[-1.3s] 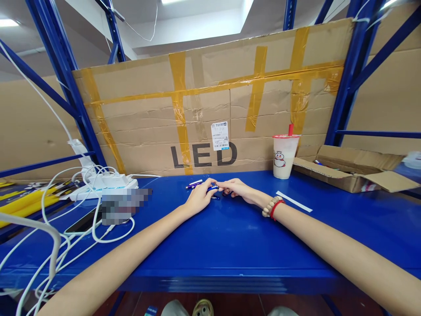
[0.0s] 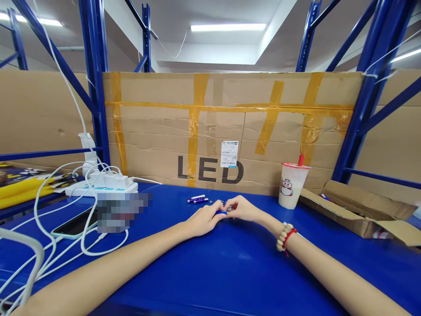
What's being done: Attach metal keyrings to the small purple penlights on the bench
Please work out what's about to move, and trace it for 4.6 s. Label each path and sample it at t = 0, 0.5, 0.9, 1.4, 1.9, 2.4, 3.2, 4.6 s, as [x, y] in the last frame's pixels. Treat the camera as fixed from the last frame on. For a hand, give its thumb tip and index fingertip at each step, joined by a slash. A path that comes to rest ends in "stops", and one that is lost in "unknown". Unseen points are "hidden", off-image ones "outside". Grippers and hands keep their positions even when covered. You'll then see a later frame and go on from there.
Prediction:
left hand: [225, 214]/[224, 214] [221, 204]/[221, 203] [226, 210]/[224, 213] [226, 211]/[222, 214] [223, 205]/[218, 213] [225, 207]/[219, 214] [226, 209]/[220, 215] [226, 212]/[225, 213]
right hand: [221, 216]/[224, 216] [223, 217]/[221, 213] [224, 214]/[223, 216] [225, 214]/[226, 222] [226, 227]/[222, 224] [228, 232]/[225, 232] [227, 223]/[221, 225] [232, 203]/[231, 205]

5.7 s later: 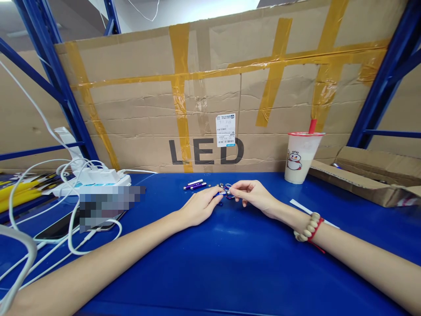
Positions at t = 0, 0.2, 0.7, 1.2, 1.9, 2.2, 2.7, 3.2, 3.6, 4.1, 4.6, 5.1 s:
small purple penlight: [218, 194] [218, 192] [222, 195] [224, 201] [223, 196] [222, 192] [222, 197] stops
small metal keyring: [228, 190] [230, 186] [229, 193] [231, 200] [230, 195] [228, 191] [229, 195] stops
left hand: [222, 196]/[229, 193] [222, 194]/[228, 194] [223, 198]/[227, 194] [225, 205]/[231, 200] [222, 199]/[231, 192] [221, 195]/[228, 188] [222, 199]/[230, 194] stops
right hand: [229, 190]/[228, 192] [230, 186]/[229, 188] [229, 191]/[230, 193] [230, 203]/[232, 203] [229, 193]/[231, 203] [229, 191]/[228, 191] [232, 197]/[229, 196] [229, 203]/[231, 202] [228, 201]/[232, 204] [229, 197]/[230, 201] [229, 200]/[232, 201] [226, 200]/[230, 203]

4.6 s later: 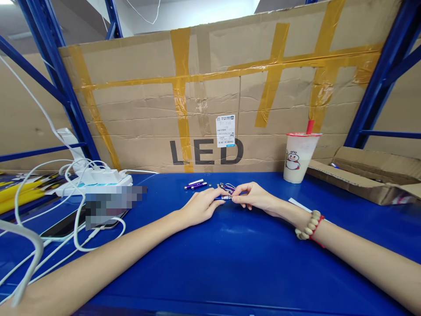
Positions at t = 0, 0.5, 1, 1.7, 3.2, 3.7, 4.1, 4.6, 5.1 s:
left hand: [224, 201]/[230, 196] [223, 200]/[229, 195] [220, 194]/[226, 189] [222, 199]/[230, 195] [221, 195]/[228, 190] [223, 199]/[229, 196] [224, 204]/[229, 203] [221, 203]/[227, 202] [222, 199]/[229, 195]
right hand: [229, 199]/[233, 200] [226, 198]/[231, 202] [224, 191]/[230, 195] [233, 196]/[230, 199] [226, 194]/[228, 192] [230, 198]/[231, 197] [231, 200]/[232, 202] [229, 202]/[232, 202] [224, 193]/[228, 203]

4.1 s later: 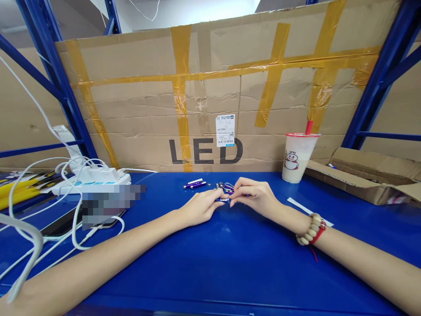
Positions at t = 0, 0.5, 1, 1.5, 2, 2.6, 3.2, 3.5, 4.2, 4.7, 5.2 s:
small metal keyring: [229, 200] [228, 200] [227, 194] [227, 192] [229, 196] [230, 195] [229, 195] [230, 197] [229, 196] [230, 198] [229, 199]
left hand: [223, 203]/[228, 203] [221, 202]/[226, 201] [222, 198]/[229, 194] [221, 196]/[229, 189] [224, 200]/[233, 192] [226, 200]/[236, 191] [225, 199]/[235, 192] [226, 201]/[234, 198] [223, 199]/[231, 195] [223, 200]/[232, 198] [224, 202]/[232, 199]
right hand: [231, 200]/[231, 202] [229, 201]/[231, 201] [224, 193]/[228, 202] [226, 188]/[226, 200] [228, 193]/[229, 206] [230, 190]/[229, 207] [229, 191]/[228, 204] [229, 196]/[231, 206] [225, 196]/[230, 207] [227, 199]/[231, 208] [227, 199]/[231, 208]

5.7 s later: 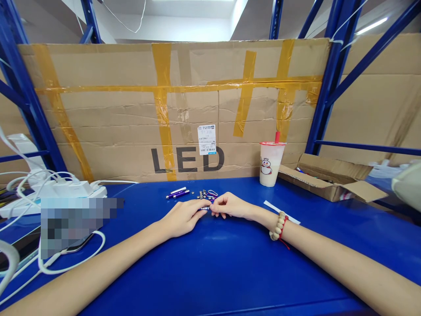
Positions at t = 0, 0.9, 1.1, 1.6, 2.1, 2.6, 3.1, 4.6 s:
small metal keyring: [210, 207] [209, 209] [210, 209] [209, 210] [209, 204] [207, 201] [208, 206] [206, 199]
left hand: [206, 211]/[213, 208] [207, 213]/[213, 211] [207, 213]/[213, 211] [206, 213]/[214, 211] [204, 208]/[212, 203] [203, 204]/[210, 201] [205, 209]/[209, 209] [202, 203]/[206, 199]
right hand: [208, 208]/[212, 216] [208, 210]/[213, 217] [208, 211]/[212, 218] [208, 211]/[213, 218] [207, 203]/[211, 206] [208, 203]/[208, 199] [209, 208]/[211, 204] [206, 195]/[209, 210]

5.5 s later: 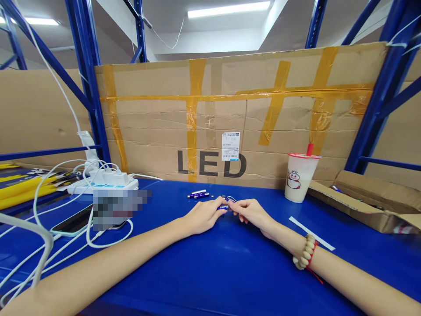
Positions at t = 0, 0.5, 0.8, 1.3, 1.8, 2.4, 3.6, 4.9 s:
left hand: [226, 210]/[228, 207] [226, 213]/[231, 210] [225, 211]/[229, 210] [223, 206]/[226, 206] [226, 212]/[228, 213] [225, 213]/[228, 213] [226, 214]/[230, 217] [225, 210]/[231, 209]
right hand: [227, 201]/[229, 213] [227, 205]/[233, 219] [225, 203]/[231, 216] [226, 206]/[227, 203] [228, 210]/[230, 213] [226, 210]/[231, 211] [228, 216]/[233, 217] [229, 206]/[232, 213]

